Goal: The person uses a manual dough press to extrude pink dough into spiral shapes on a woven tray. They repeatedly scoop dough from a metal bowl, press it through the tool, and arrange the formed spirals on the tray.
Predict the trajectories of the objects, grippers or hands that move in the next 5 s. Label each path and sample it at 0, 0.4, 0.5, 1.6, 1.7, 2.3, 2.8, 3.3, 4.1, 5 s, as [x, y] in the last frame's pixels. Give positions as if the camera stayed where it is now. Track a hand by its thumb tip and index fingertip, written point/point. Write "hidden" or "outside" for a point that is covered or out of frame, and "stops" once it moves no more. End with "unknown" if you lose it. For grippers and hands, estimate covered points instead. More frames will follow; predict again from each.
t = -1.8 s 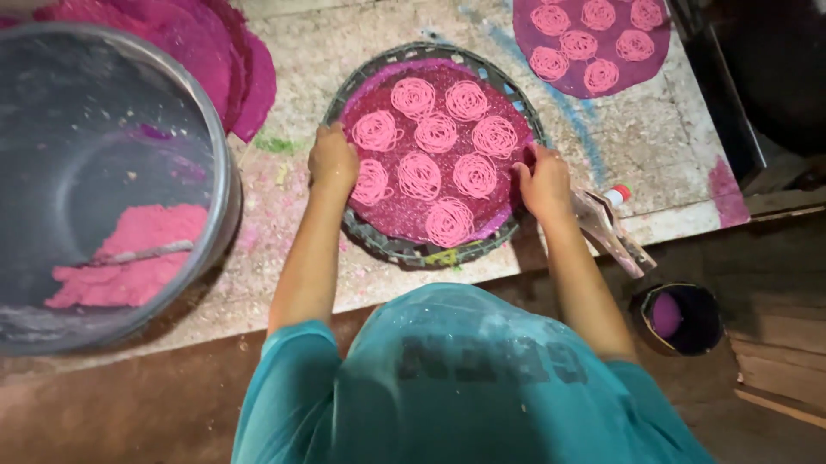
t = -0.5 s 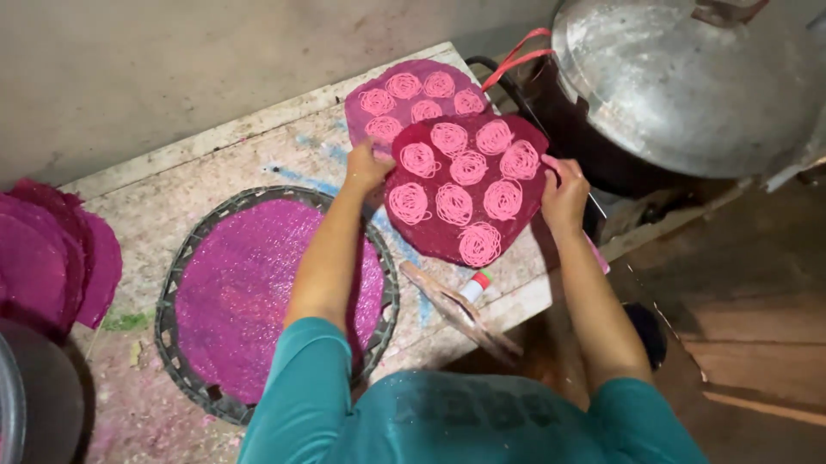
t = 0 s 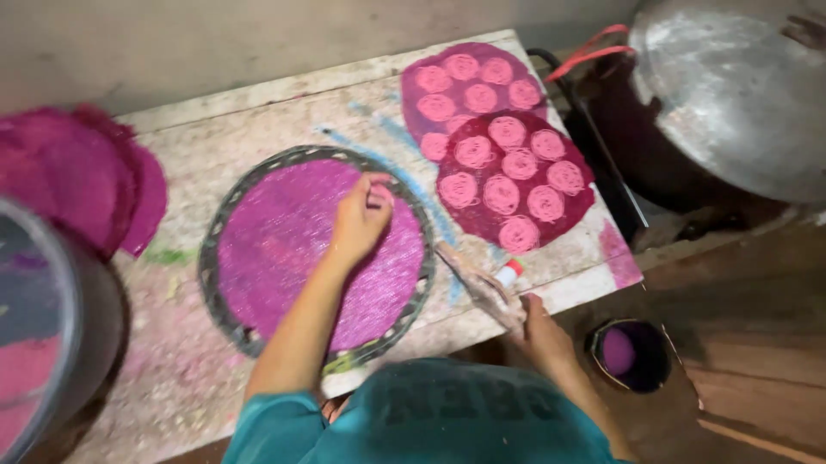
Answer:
wooden hand dough press: [483, 290] [476, 242] [345, 298] outside outside outside outside outside outside outside
thin dough-covered spatula: [102, 395] [102, 395] [102, 395] [102, 395] hidden hidden hidden [84, 392] outside outside
left hand: [387, 206]/[387, 182] [268, 411]/[244, 365] [232, 445]/[207, 393] outside outside outside outside outside outside outside
right hand: [509, 333]/[526, 295] [479, 348]/[485, 339] [380, 406]/[377, 382] outside outside outside outside outside outside outside

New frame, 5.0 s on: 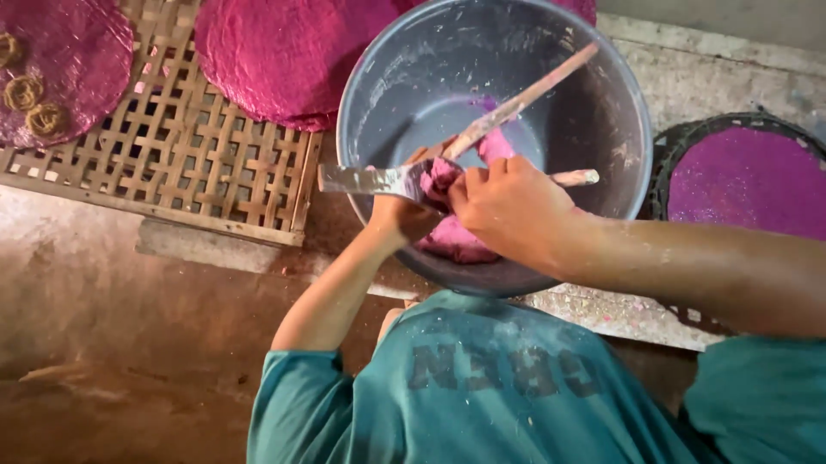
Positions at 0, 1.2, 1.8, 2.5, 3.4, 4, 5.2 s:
wooden hand dough press: [436, 170] [379, 91] [651, 231] outside outside outside outside
thin dough-covered spatula: [549, 180] [446, 172] [442, 209] stops
left hand: [453, 192]/[458, 131] [383, 93]/[349, 46] [580, 272]/[599, 246] outside [800, 125]/[816, 136] [818, 99]/outside [775, 161]/[775, 153]
right hand: [476, 191]/[470, 174] [467, 201]/[463, 175] outside/[750, 146] outside outside outside outside

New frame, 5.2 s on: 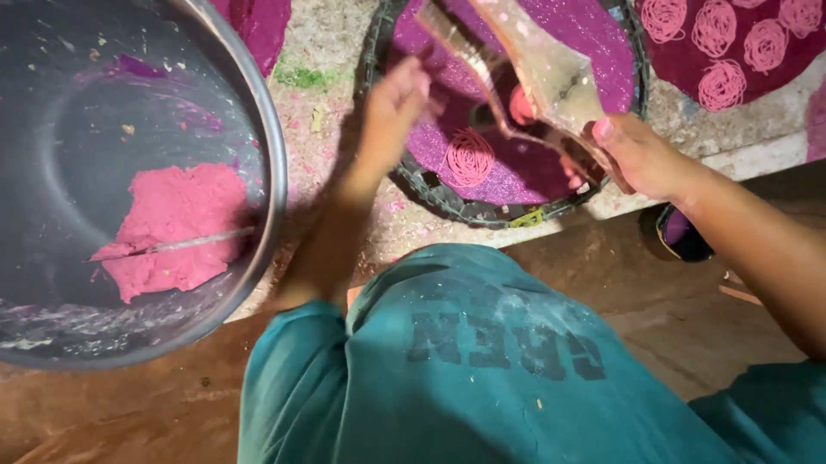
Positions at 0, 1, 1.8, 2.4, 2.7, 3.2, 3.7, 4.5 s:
wooden hand dough press: [536, 88] [470, 84] [479, 44] [507, 24] [488, 42] [479, 22] [475, 1] [500, 6]
left hand: [414, 71]/[433, 47] outside/[359, 11] outside [401, 57]/[404, 36] outside outside outside outside/[472, 14]
right hand: [594, 124]/[564, 166] [532, 91]/[545, 141] [545, 66]/[549, 98] [558, 53]/[546, 93] [552, 52]/[546, 108] [535, 32]/[545, 70] [540, 13]/[548, 51] [562, 17]/[561, 56]

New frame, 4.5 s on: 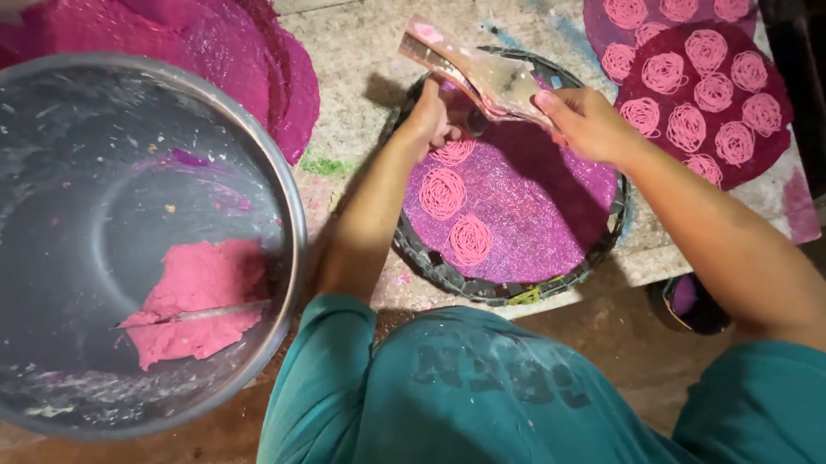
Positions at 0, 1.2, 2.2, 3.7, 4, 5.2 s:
wooden hand dough press: [490, 88] [216, 440] outside outside outside outside
thin dough-covered spatula: [194, 314] hidden [134, 311] [30, 331] [43, 344] [68, 306]
left hand: [436, 70]/[470, 93] [124, 354]/[126, 327] outside outside outside outside
right hand: [541, 96]/[544, 126] outside/[295, 442] [125, 330]/[125, 319] outside outside outside

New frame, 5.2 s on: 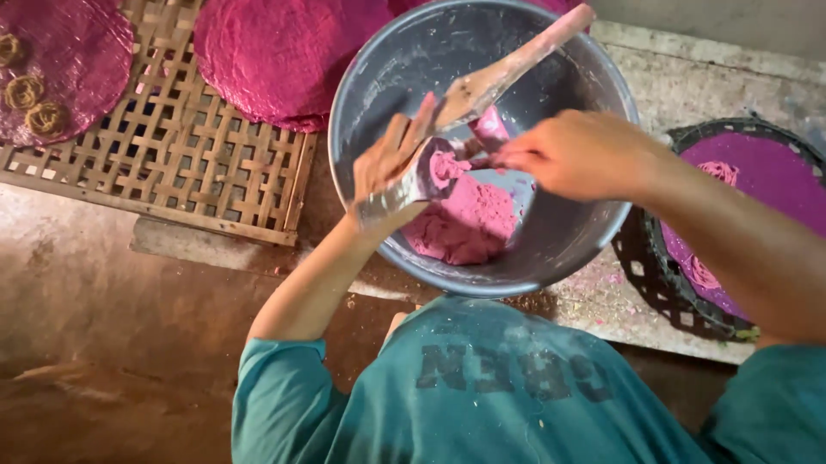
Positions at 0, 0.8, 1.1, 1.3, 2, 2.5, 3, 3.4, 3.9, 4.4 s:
wooden hand dough press: [439, 152] [434, 164] [343, 114] [490, 165] [801, 295] outside outside outside [790, 207] [779, 189]
thin dough-covered spatula: [497, 162] [538, 177] [490, 191] [489, 178] [487, 140] stops
round black woven tray with purple liner: [749, 226] [749, 226] [749, 226] [749, 226] [749, 226] [749, 226] [675, 199] [695, 210] outside outside
left hand: [439, 159]/[428, 107] [438, 183]/[427, 131] [374, 147]/[364, 127] [460, 226]/[478, 199] [786, 311]/[792, 280] [768, 248]/[798, 221] [639, 126]/[636, 111] [638, 180]/[613, 145] [770, 104]/[811, 91] [727, 99]/[752, 99]
right hand: [511, 170]/[501, 170] [483, 194]/[478, 181] [529, 194]/[517, 180] [546, 186]/[515, 149] outside outside outside outside outside/[788, 254] [825, 231]/[776, 273]

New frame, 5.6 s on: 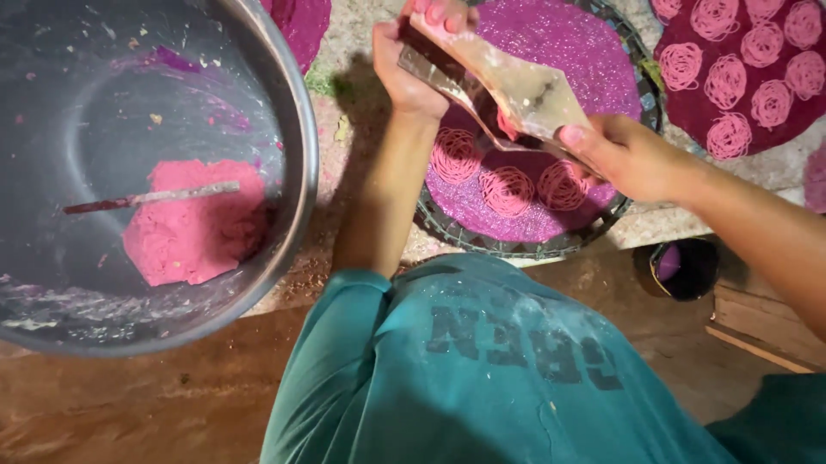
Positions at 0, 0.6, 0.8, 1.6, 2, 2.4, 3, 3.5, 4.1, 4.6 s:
wooden hand dough press: [510, 93] [526, 76] [522, 86] [500, 56] [508, 43] [526, 41] [528, 30] [543, 34] [537, 25] [542, 24]
left hand: [392, 19]/[418, 18] [431, 103]/[432, 83] [405, 43]/[445, 32] outside outside outside [436, 63]/[436, 51] outside outside outside
right hand: [568, 133]/[576, 173] [570, 117]/[557, 138] [587, 120]/[556, 155] [559, 83]/[565, 133] [569, 72]/[570, 116] [583, 67]/[590, 104] [582, 65]/[585, 98] [602, 59]/[593, 95] [597, 38]/[590, 87] [604, 34]/[600, 80]

